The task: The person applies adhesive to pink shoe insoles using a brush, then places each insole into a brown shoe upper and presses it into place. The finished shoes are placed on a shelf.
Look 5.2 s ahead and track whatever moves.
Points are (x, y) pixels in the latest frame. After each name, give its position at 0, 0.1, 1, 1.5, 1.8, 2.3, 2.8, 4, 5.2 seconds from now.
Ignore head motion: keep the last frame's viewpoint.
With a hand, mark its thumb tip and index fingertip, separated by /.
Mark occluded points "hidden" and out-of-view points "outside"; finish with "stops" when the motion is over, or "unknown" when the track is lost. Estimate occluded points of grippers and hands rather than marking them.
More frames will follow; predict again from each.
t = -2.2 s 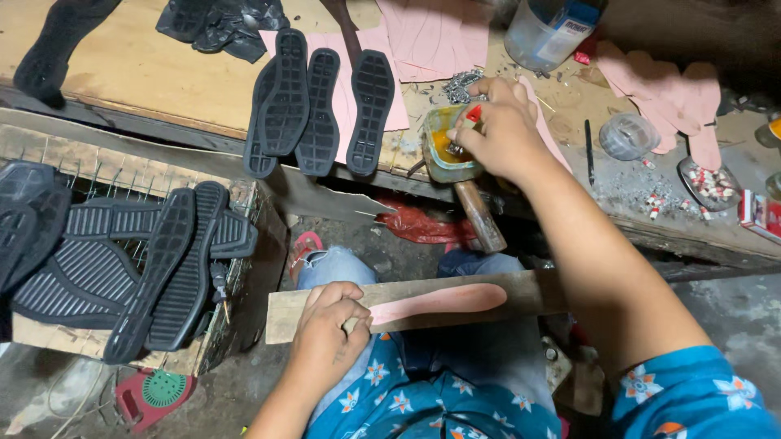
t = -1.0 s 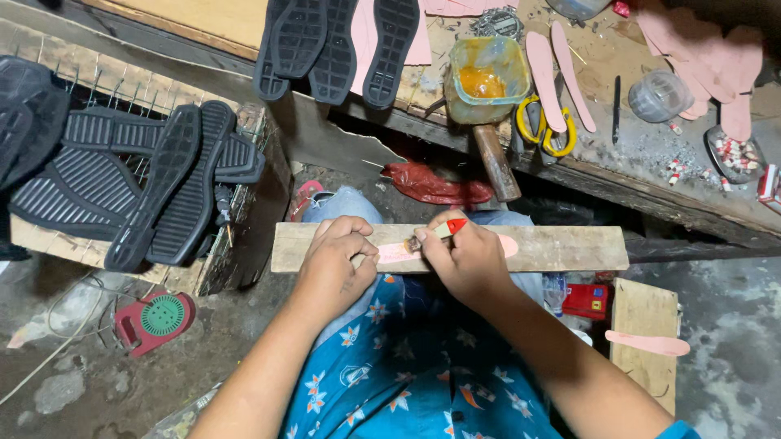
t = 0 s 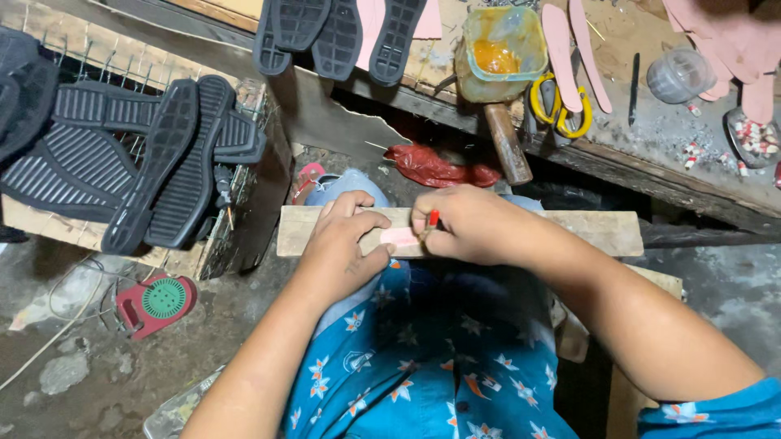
glue brush with red-tipped handle: (431, 223) (453, 218) (544, 230) (522, 231) (599, 219) (548, 200) (546, 204) (601, 99) (510, 223)
pink insole: (408, 238) (425, 234) (460, 232) (458, 232) (453, 235) (411, 167) outside outside outside
pink insole: (588, 55) (588, 55) (588, 55) (588, 55) (588, 55) (588, 55) (588, 55) (589, 54) (447, 156)
pink insole: (560, 57) (560, 57) (560, 57) (560, 57) (560, 57) (560, 57) (560, 57) (582, 30) (462, 147)
left hand: (385, 252)/(385, 226) (391, 255)/(387, 227) (380, 248)/(376, 231) (383, 245)/(376, 231) (370, 241)/(367, 230) (311, 183)/(311, 175) (254, 60)/(244, 46) (363, 182)/(357, 167) (458, 227)/(462, 194)
right hand: (428, 242)/(424, 231) (448, 240)/(444, 226) (534, 243)/(527, 235) (516, 245)/(515, 233) (587, 223)/(585, 221) (548, 198)/(541, 193) (544, 200)/(535, 199) (568, 103)/(589, 97) (476, 249)/(488, 238)

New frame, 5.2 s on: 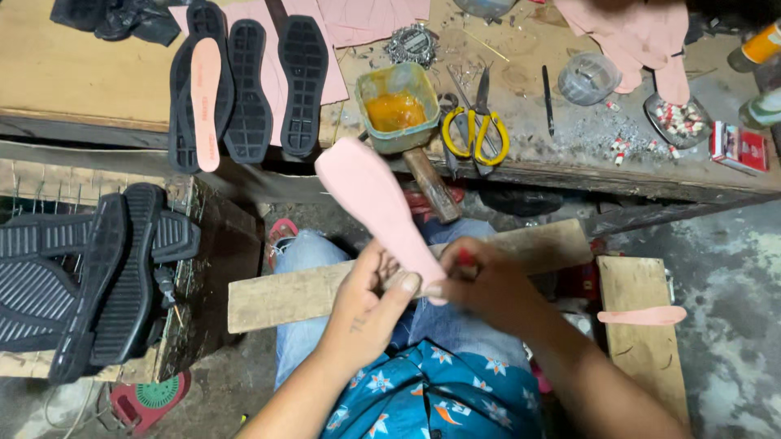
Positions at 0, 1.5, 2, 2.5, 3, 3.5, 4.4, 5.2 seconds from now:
glue brush with red-tipped handle: (465, 257) (431, 77) (483, 207) (467, 254) (396, 274) (350, 282) (395, 270) (482, 264)
pink insole: (379, 213) (409, 266) (402, 272) (409, 271) (369, 285) (369, 285) (369, 288) (395, 276)
pink insole: (372, 217) (413, 285) (405, 296) (399, 294) (410, 291) (410, 291) hidden (431, 298)
left hand: (404, 280)/(405, 245) (378, 284)/(375, 270) (355, 302)/(364, 289) (365, 301)/(373, 292) (305, 291)/(305, 279) (282, 292)/(286, 277) (333, 305)/(327, 293) (333, 300)/(326, 270)
right hand: (437, 289)/(447, 276) (416, 88)/(422, 68) (469, 205)/(469, 203) (453, 256)/(464, 248) (380, 286)/(380, 280) (343, 291)/(350, 279) (397, 294)/(393, 272) (478, 273)/(472, 266)

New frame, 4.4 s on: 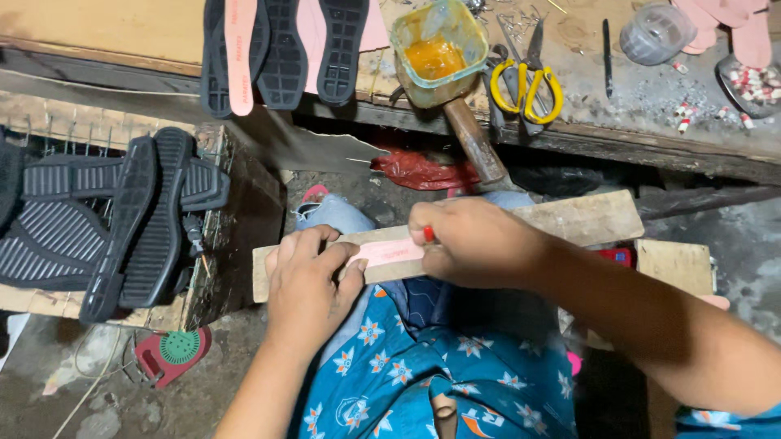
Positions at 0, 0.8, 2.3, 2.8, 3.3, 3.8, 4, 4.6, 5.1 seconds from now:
glue brush with red-tipped handle: (428, 234) (523, 233) (527, 230) (567, 225) (496, 214) (535, 233) (514, 245) (461, 265) (585, 241)
pink insole: (400, 251) (428, 241) (438, 240) (446, 237) (426, 246) (429, 240) (432, 238) (431, 237) (408, 208)
pink insole: hidden (471, 251) (476, 249) (475, 247) (452, 256) (451, 254) (447, 253) (484, 239) (425, 234)
left hand: (361, 268)/(355, 256) (360, 263)/(355, 232) (377, 271)/(371, 247) (382, 268)/(371, 247) (367, 281)/(362, 264) (367, 281)/(363, 261) (368, 279)/(365, 258) (372, 276)/(369, 256) (348, 256)/(342, 235)
right hand: (429, 260)/(426, 236) (517, 243)/(511, 234) (513, 232)/(511, 228) (549, 219)/(549, 218) (488, 220)/(493, 215) (519, 234)/(527, 233) (499, 245)/(507, 240) (455, 278)/(450, 263) (571, 242)/(577, 235)

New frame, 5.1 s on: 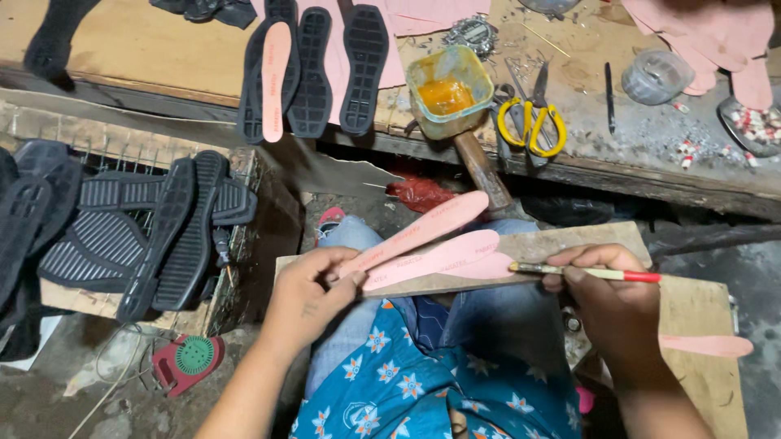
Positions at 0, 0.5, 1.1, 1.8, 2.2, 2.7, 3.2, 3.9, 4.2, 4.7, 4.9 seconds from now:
glue brush with red-tipped handle: (586, 272) (580, 236) (459, 80) (506, 127) (501, 237) (516, 241) (441, 252) (395, 251) (383, 254) (440, 253) (452, 251)
pink insole: (415, 233) (228, 76) (244, 77) stops
pink insole: (430, 260) (430, 260) (430, 260) (430, 260) (437, 262) (446, 261) (413, 268) (413, 268) (453, 258) (396, 267) (401, 268)
left hand: (356, 276)/(352, 256) (234, 110)/(201, 105) (226, 127)/(216, 100) (347, 224)/(342, 219) (392, 283)/(393, 257) (398, 279)/(399, 256) (351, 262)/(347, 231) (340, 259)/(332, 243) (358, 283)/(350, 276) stops
right hand: (572, 272)/(577, 266) (569, 236)/(572, 227) (451, 81)/(461, 69) (527, 118)/(512, 114) (493, 244)/(496, 229) (500, 249)/(516, 243) (420, 251)/(441, 251) (373, 258)/(393, 252) (365, 258)/(385, 254) (432, 263)/(429, 250) (439, 263)/(442, 254)

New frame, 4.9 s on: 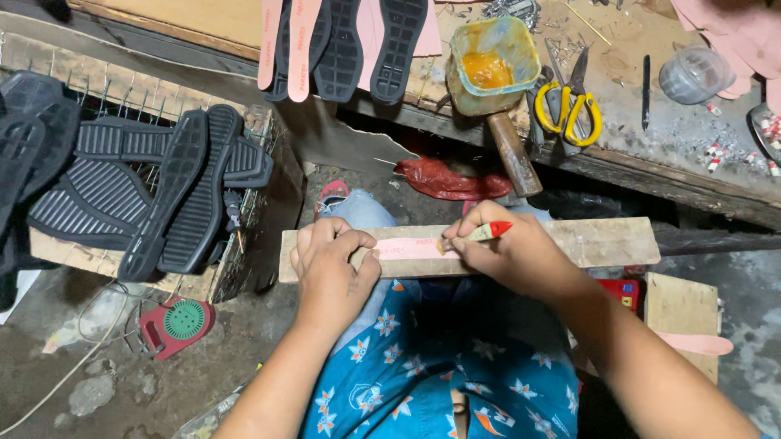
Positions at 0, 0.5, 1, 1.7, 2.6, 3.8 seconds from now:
glue brush with red-tipped handle: (476, 235) (403, 236) (432, 231) (517, 253) (489, 54) (531, 221)
pink insole: (425, 248) (490, 245) (490, 245) (467, 249) (450, 244) (457, 249)
pink insole: (518, 255) (518, 255) (518, 255) (489, 265) (487, 253) hidden
left hand: (373, 260)/(370, 247) (347, 259)/(346, 242) (361, 255)/(363, 232) (405, 252)/(410, 229) (369, 254)/(379, 244) (375, 249)/(381, 243)
right hand: (460, 247)/(464, 237) (391, 250)/(393, 236) (419, 239)/(425, 228) (505, 265)/(506, 257) (479, 65)/(499, 59) (517, 229)/(515, 220)

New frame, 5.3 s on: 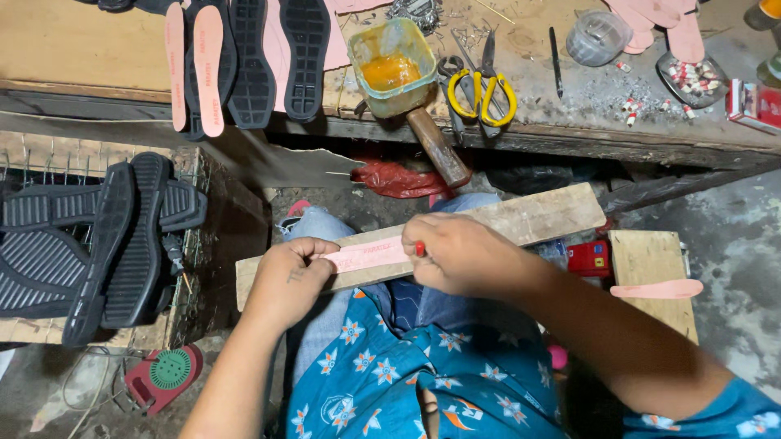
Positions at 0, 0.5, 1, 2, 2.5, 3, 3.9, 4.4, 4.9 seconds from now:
glue brush with red-tipped handle: (417, 249) (527, 204) (510, 214) (493, 233) (509, 222) (489, 240) (399, 55) (449, 154) (460, 232)
pink insole: (382, 252) (373, 212) (131, 67) (145, 83) stops
left hand: (328, 263)/(333, 254) (298, 251)/(310, 240) (148, 138)/(146, 120) (357, 270)/(357, 256) (354, 269)/(353, 258) (356, 269)/(355, 258) stops
right hand: (418, 266)/(418, 249) (512, 215)/(512, 210) (495, 223)/(493, 215) (477, 244)/(480, 238) (499, 234)/(496, 226) (487, 254)/(484, 239) (390, 72)/(399, 58) (438, 169)/(439, 165) (446, 237)/(453, 233)

